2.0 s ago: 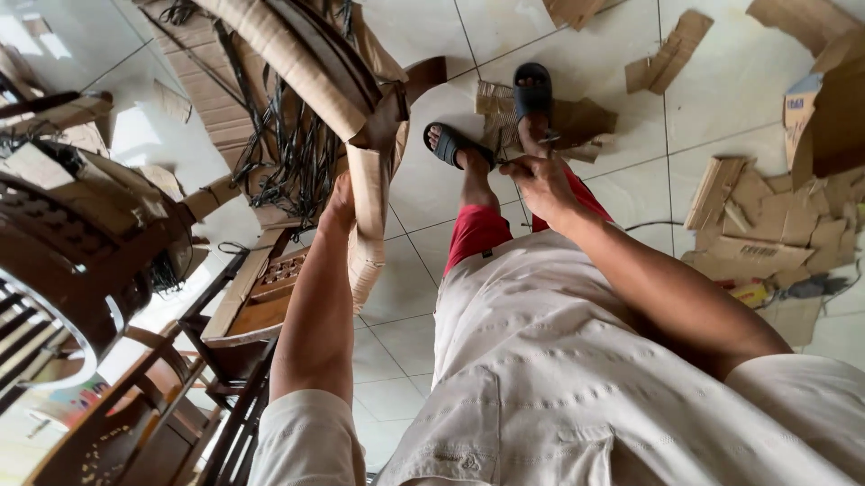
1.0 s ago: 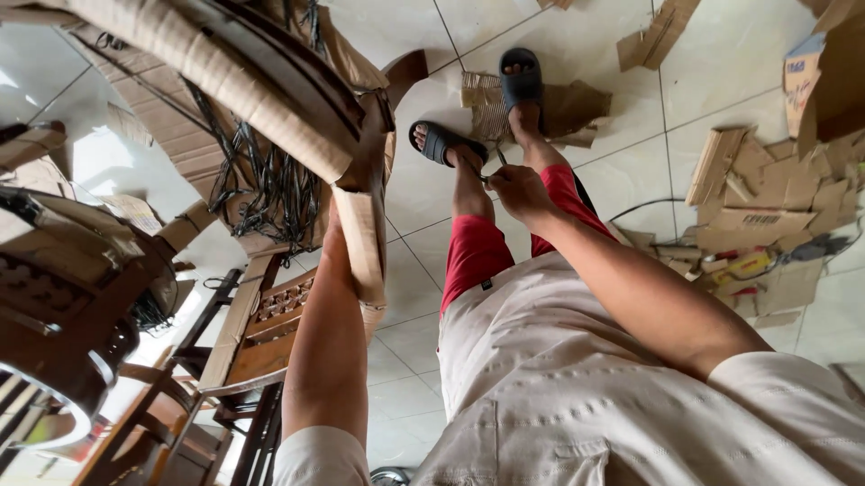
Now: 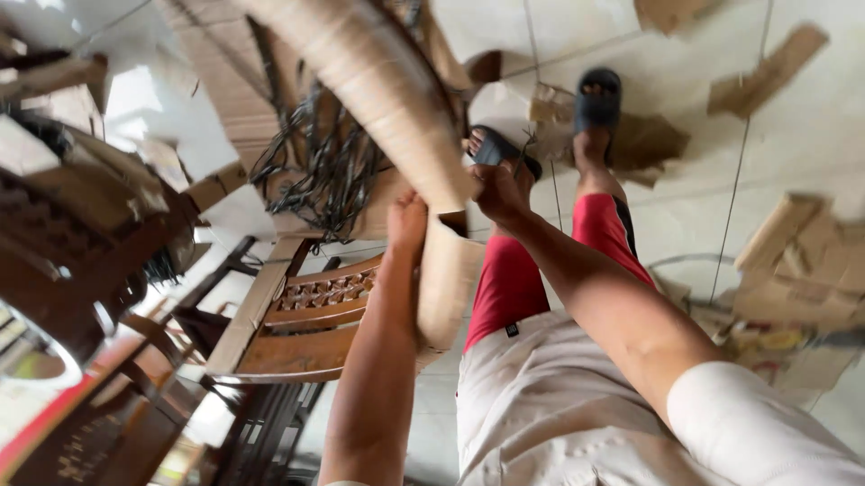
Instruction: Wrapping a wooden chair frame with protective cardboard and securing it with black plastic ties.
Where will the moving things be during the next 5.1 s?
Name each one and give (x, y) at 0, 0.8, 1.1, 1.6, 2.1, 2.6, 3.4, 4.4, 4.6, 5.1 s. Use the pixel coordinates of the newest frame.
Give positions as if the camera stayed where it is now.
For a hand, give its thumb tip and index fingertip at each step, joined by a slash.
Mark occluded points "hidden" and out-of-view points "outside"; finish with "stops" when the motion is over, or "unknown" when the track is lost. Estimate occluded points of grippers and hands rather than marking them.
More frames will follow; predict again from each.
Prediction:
black plastic tie: (473, 169) (425, 160) (410, 164) (413, 187) (536, 253) (523, 323) (410, 286) (370, 268) (365, 265) (392, 282)
long creased cardboard wrap: (439, 189) (473, 150) (451, 148) (435, 162) (424, 222) (401, 282) (392, 211) (390, 189) (393, 188) (388, 233)
left hand: (418, 198)/(419, 192) (402, 168)/(411, 161) (397, 175)/(405, 168) (419, 206)/(425, 200) (396, 262)/(405, 252) (391, 309)/(399, 296) (446, 261)/(447, 244) (451, 252)/(444, 246) (447, 251)/(443, 244) (420, 263)/(423, 250)
right hand: (478, 178)/(471, 175) (500, 231)/(507, 237) (554, 246)/(564, 250) (586, 253)/(582, 234) (645, 265)/(643, 263) (641, 350)/(641, 353) (367, 369)/(386, 367) (316, 342)/(330, 344) (304, 341)/(325, 338) (401, 309)/(396, 294)

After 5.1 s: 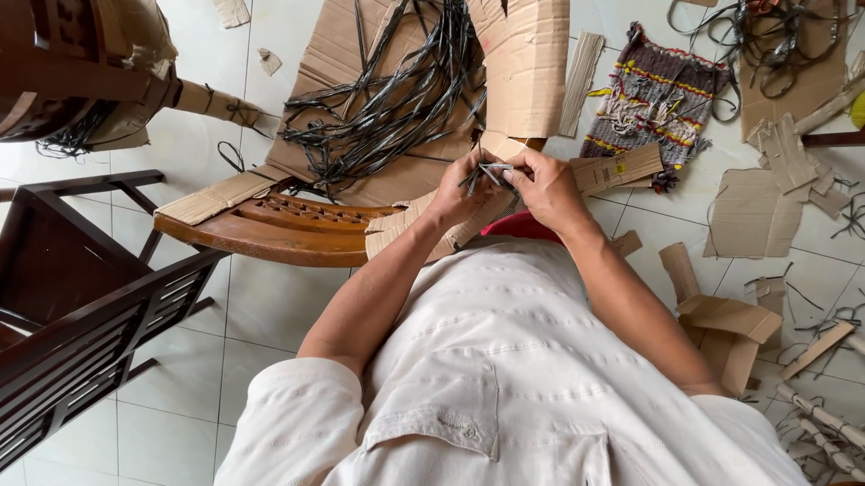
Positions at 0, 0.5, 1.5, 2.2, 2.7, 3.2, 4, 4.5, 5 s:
black plastic tie: (487, 171) (498, 169) (492, 152) (494, 184) (486, 176) (479, 176) (489, 175) stops
left hand: (500, 174)/(501, 170) (504, 164)/(511, 161) (502, 132)/(509, 157) (496, 193)/(490, 178) (487, 187)/(487, 192) (444, 147)/(446, 151) (482, 163)/(487, 175) (483, 187)/(477, 180) (479, 188)/(472, 189)
right hand: (508, 173)/(505, 166) (519, 177)/(519, 180) (503, 177)/(499, 174) (502, 183)/(497, 190) (502, 179)/(500, 187) (503, 177)/(502, 186) (500, 179)/(497, 185) (500, 179)/(498, 185) (516, 183)/(519, 191)

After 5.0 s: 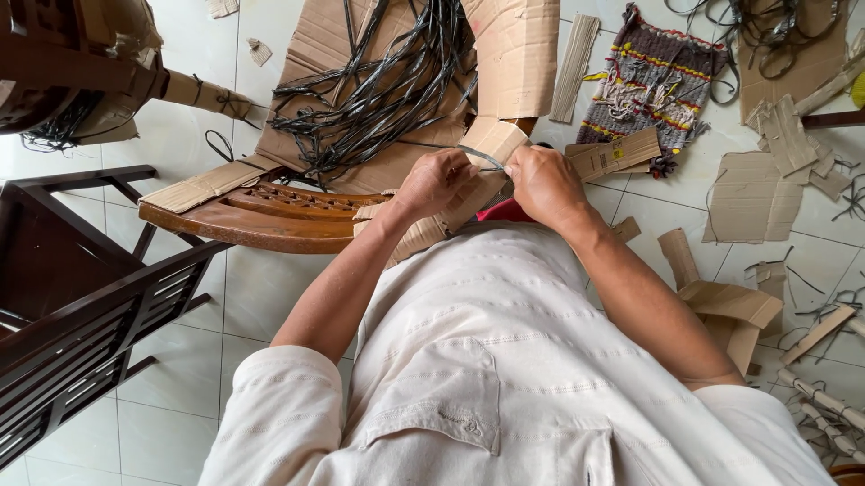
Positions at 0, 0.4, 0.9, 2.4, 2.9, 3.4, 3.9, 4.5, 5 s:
black plastic tie: (484, 161) (476, 160) (495, 167) (505, 173) (504, 174) (499, 171) stops
left hand: (471, 172)/(465, 174) (472, 173)/(468, 172) (470, 171)/(466, 175) (493, 173)/(485, 151) (472, 176)/(472, 174) (469, 172)/(467, 171) (467, 157)/(465, 164) (462, 165)/(476, 157) (463, 175)/(465, 170)
right hand: (509, 166)/(512, 175) (492, 164)/(500, 177) (523, 172)/(522, 185) (533, 170)/(529, 183) (530, 168)/(527, 182) (536, 172)/(534, 183) stops

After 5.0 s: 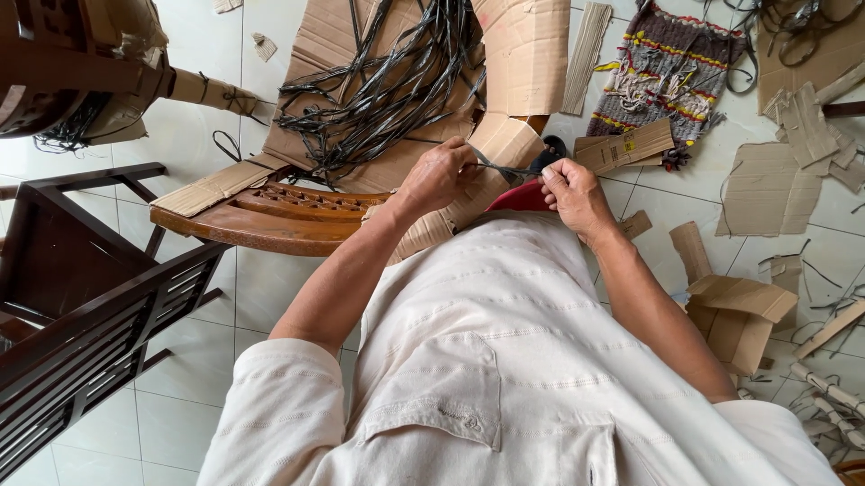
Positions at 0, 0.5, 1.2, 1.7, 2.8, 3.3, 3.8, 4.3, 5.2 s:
black plastic tie: (504, 170) (507, 172) (507, 169) (496, 157) (492, 152) (490, 153) (489, 150) (493, 143) (496, 155)
left hand: (471, 174)/(473, 169) (479, 155)/(475, 167) (505, 173)/(504, 163) (501, 164)/(495, 169) (498, 148)/(490, 150) (495, 149)/(486, 138) (489, 148)/(481, 127) (489, 166)/(477, 123) (484, 163)/(485, 156)
right hand: (546, 171)/(541, 180) (542, 175)/(538, 184) (511, 147)/(516, 162) (504, 156)/(489, 145) (508, 150)/(503, 148) (496, 155)/(501, 160) (500, 154)/(495, 154) (500, 149)/(498, 148) (498, 156)/(494, 157)

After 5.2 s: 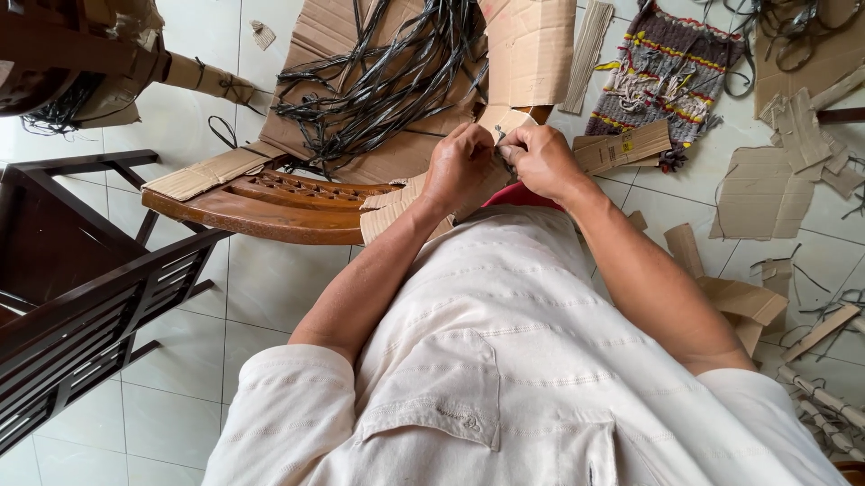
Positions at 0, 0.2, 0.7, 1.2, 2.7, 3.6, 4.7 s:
black plastic tie: (501, 149) (500, 150) (500, 145) (499, 155) (469, 157) stops
long creased cardboard wrap: (519, 104) (519, 104) (519, 104) (519, 104) (507, 114) (500, 118) (494, 118)
left hand: (489, 157)/(491, 149) (489, 162)/(491, 156) (492, 160)/(490, 157) (481, 162)/(476, 160) (418, 228)/(418, 207) (399, 244)/(404, 212) (387, 239)/(384, 222)
right hand: (503, 150)/(499, 152) (503, 150)/(500, 153) (503, 152)/(501, 150) (515, 154)/(522, 162) (523, 145)/(545, 147) (527, 97)/(564, 78) (535, 57)/(586, 22)

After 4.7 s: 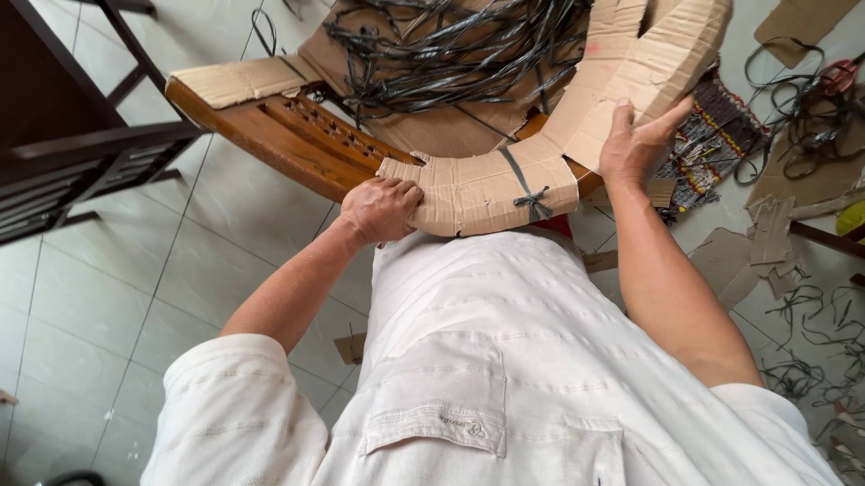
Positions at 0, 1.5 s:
long creased cardboard wrap: (568, 146) (586, 139)
left hand: (415, 220)/(417, 202) (655, 138)/(628, 113)
right hand: (630, 102)/(692, 93) (645, 249)/(637, 261)

